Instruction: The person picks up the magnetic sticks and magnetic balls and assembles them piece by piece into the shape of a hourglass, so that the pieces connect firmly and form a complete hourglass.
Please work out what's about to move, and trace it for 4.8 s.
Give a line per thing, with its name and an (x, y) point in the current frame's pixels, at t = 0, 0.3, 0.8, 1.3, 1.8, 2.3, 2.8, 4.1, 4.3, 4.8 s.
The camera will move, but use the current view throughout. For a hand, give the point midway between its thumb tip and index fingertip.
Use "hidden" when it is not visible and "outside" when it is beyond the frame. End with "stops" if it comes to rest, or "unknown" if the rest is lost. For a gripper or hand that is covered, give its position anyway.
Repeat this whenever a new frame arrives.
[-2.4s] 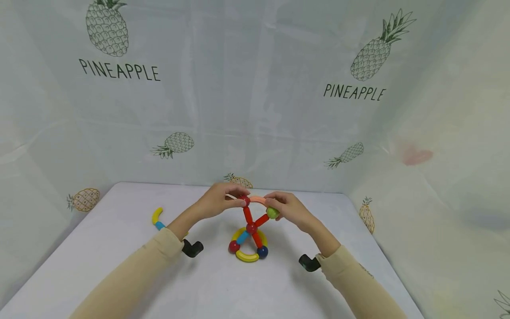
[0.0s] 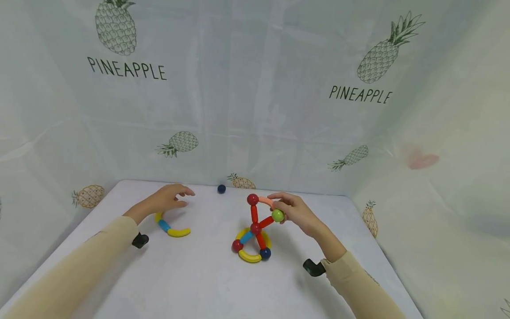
light blue straight magnetic stick: (164, 226) (164, 226) (163, 226) (166, 223) (168, 222) (163, 221) (162, 221) (209, 207) (225, 210) (248, 214)
yellow curved magnetic stick: (179, 233) (179, 233) (179, 233) (186, 227) stops
yellow curved magnetic stick: (158, 217) (158, 217) (158, 217) (171, 209) (175, 208) (175, 209) (175, 210) (170, 209) stops
left hand: (188, 202) (177, 217) (170, 238) (177, 234) (179, 230) (169, 226) (167, 224) (212, 209) (230, 211) (252, 215)

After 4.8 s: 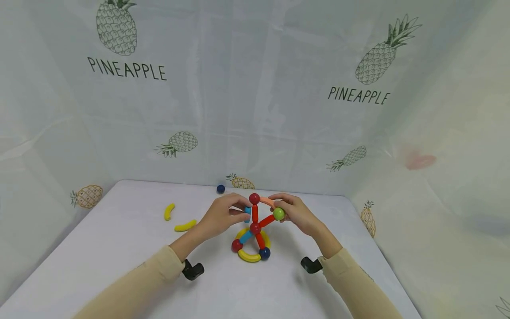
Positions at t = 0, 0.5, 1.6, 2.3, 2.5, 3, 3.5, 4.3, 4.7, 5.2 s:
light blue straight magnetic stick: (248, 214) (256, 217) stops
dark blue magnetic ball: (221, 189) (221, 189) (221, 189) (221, 189) (221, 189) (221, 189) (220, 192) (218, 195) (229, 188) (250, 193)
left hand: (251, 214) (260, 218) (262, 218) (227, 195) (224, 195) (223, 195) (222, 197) (221, 199) (231, 192) (252, 198)

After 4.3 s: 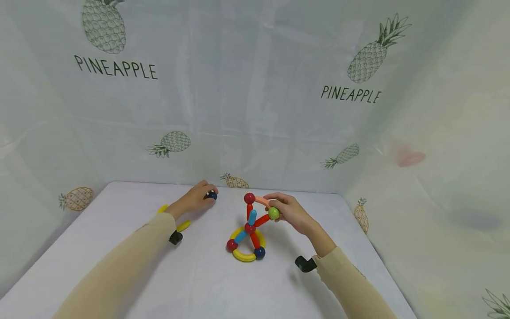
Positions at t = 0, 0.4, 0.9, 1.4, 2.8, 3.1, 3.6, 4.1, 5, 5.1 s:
dark blue magnetic ball: (212, 195) (223, 189) (244, 193) (255, 206) stops
left hand: (215, 199) (225, 192) (246, 198) (258, 209) (258, 212) (247, 207) (197, 214) (182, 231) (187, 226) (189, 224)

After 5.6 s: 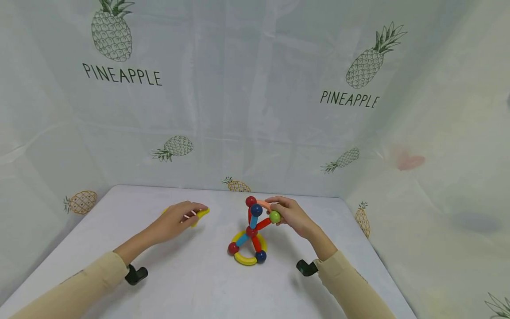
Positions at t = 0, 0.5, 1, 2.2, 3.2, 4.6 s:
light blue straight magnetic stick: (254, 222) (254, 222) (254, 223) (250, 224) (245, 225) (244, 226)
dark blue magnetic ball: (257, 210) (256, 210) (256, 210) (247, 212) (236, 217) (234, 218)
yellow curved magnetic stick: (199, 215) (219, 201) (240, 195) (238, 197) (235, 199) (239, 203)
left hand: (202, 217) (220, 200) (240, 193) (239, 193) (236, 197) (240, 204)

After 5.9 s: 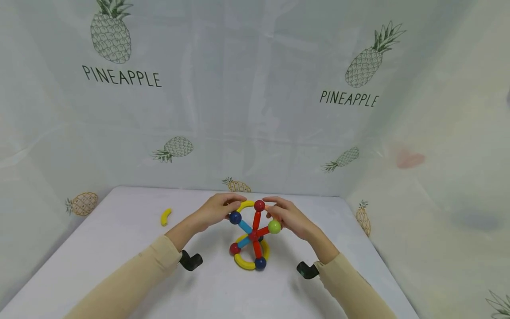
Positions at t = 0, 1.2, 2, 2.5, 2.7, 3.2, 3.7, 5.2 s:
magnetic stick-and-ball hourglass structure: (254, 237) (255, 237) (258, 236) (259, 236) (259, 236) (260, 235) (260, 231) (255, 226)
light blue straight magnetic stick: (245, 228) (247, 227) (250, 226) (251, 225) (251, 225) (252, 223) (253, 219) (248, 213)
dark blue magnetic ball: (235, 217) (237, 215) (240, 214) (241, 214) (242, 213) (244, 212) (245, 208) (241, 201)
yellow curved magnetic stick: (245, 204) (249, 204) (252, 203) (253, 204) (254, 203) (255, 202) (257, 199) (254, 195)
yellow curved magnetic stick: (165, 216) (165, 216) (165, 216) (165, 216) (165, 216) (165, 215) (177, 213) (239, 215)
left hand: (244, 204) (246, 204) (219, 202) (176, 211) (166, 214) (165, 216) (179, 213) (238, 212)

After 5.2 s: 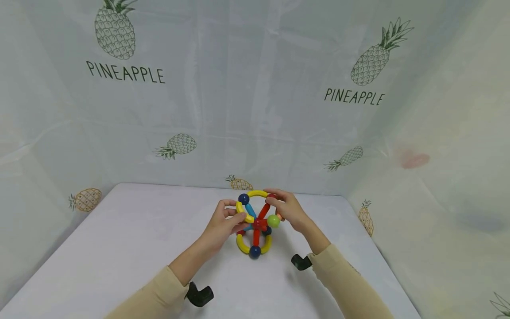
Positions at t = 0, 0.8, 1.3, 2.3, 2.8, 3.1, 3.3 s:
left hand: (241, 210) (240, 206) (243, 205) (248, 208) (249, 210) stops
right hand: (266, 197) (266, 197) (270, 198) (274, 211) stops

